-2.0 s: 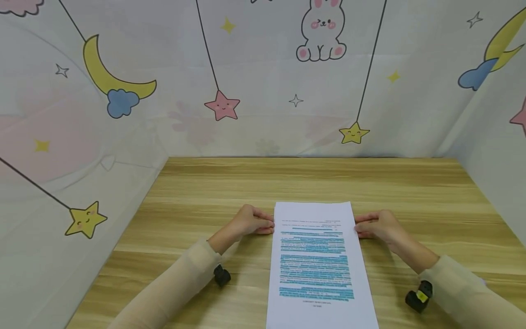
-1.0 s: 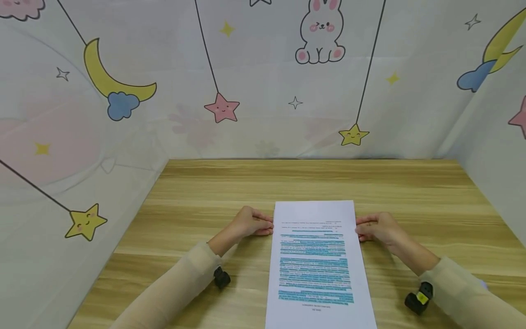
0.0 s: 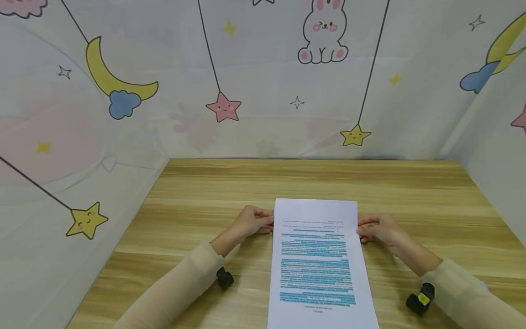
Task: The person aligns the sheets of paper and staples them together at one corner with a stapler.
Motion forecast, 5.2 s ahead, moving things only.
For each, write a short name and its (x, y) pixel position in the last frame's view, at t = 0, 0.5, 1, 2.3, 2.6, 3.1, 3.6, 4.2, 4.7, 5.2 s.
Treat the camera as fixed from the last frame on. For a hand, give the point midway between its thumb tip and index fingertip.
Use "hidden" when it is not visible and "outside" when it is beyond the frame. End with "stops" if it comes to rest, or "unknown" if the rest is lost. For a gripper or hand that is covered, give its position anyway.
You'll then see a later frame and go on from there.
stack of white printed sheets with blue highlighting: (319, 263) (319, 264) (319, 264) (319, 263) (318, 261) (319, 252) (318, 234) (317, 204) (313, 195) (315, 198)
left hand: (269, 218) (270, 221) (271, 221) (270, 222) (270, 220) (269, 211) (264, 191) (258, 170) (254, 170) (256, 174)
right hand: (349, 226) (348, 226) (349, 226) (348, 224) (348, 221) (349, 211) (356, 193) (364, 173) (366, 177) (369, 179)

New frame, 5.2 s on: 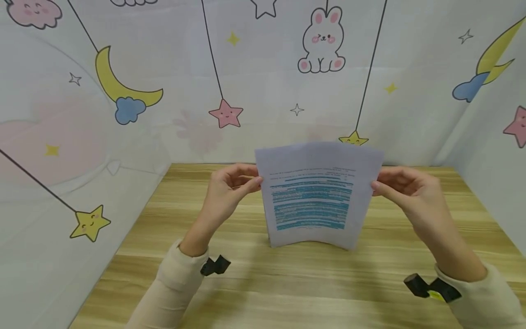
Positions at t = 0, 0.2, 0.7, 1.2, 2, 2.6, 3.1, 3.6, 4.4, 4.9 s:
stack of white printed sheets with blue highlighting: (315, 200) (315, 202) (317, 201) (317, 201) (317, 201) (317, 200) (317, 199) (317, 202) (314, 222) (313, 240)
left hand: (257, 176) (259, 177) (261, 176) (260, 176) (259, 176) (260, 176) (262, 176) (261, 176) (258, 179) (260, 196)
right hand: (366, 182) (367, 183) (364, 184) (365, 184) (365, 183) (367, 183) (367, 183) (368, 181) (363, 186) (354, 203)

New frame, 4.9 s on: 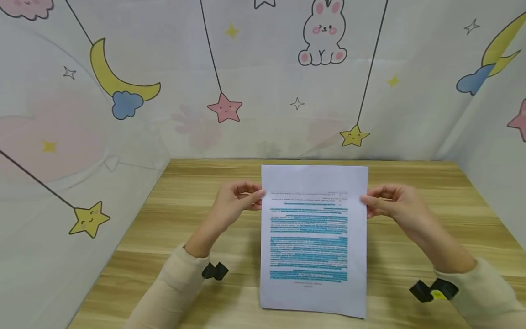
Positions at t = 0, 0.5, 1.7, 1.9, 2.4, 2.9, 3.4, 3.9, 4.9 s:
stack of white printed sheets with blue highlighting: (313, 237) (312, 254) (313, 270) (313, 271) stops
left hand: (260, 193) (263, 207) (266, 226) stops
right hand: (355, 199) (349, 214) (343, 232) (343, 233) (345, 234) (346, 234) (351, 228) (385, 231) unknown

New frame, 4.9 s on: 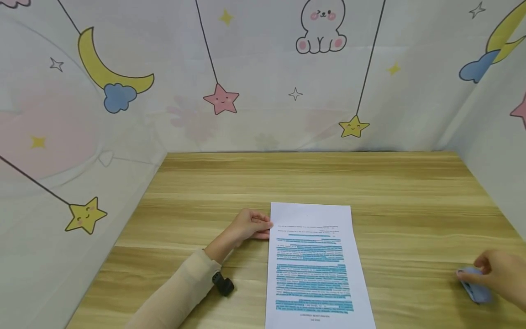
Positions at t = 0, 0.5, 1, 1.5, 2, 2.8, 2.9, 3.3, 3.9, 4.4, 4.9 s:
small light blue stapler: hidden hidden (448, 256) (405, 224) (371, 218) (358, 215) stops

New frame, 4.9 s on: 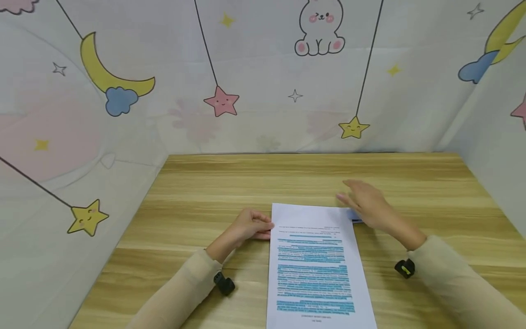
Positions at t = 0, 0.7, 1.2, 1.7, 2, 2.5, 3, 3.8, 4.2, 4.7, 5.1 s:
small light blue stapler: (356, 217) hidden hidden hidden hidden hidden (368, 217) stops
right hand: (335, 188) (322, 186) (321, 188) unknown

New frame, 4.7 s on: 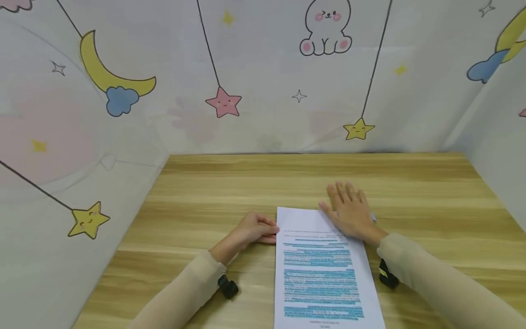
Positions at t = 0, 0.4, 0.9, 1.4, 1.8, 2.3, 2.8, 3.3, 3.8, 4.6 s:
small light blue stapler: (373, 218) (370, 218) (367, 218) (363, 217) (363, 216) (363, 216) (371, 214) (400, 222) (415, 231) hidden
right hand: (321, 192) (325, 189) (334, 184) (346, 202) (351, 213) (355, 216) (365, 212) (393, 220) (410, 231) unknown

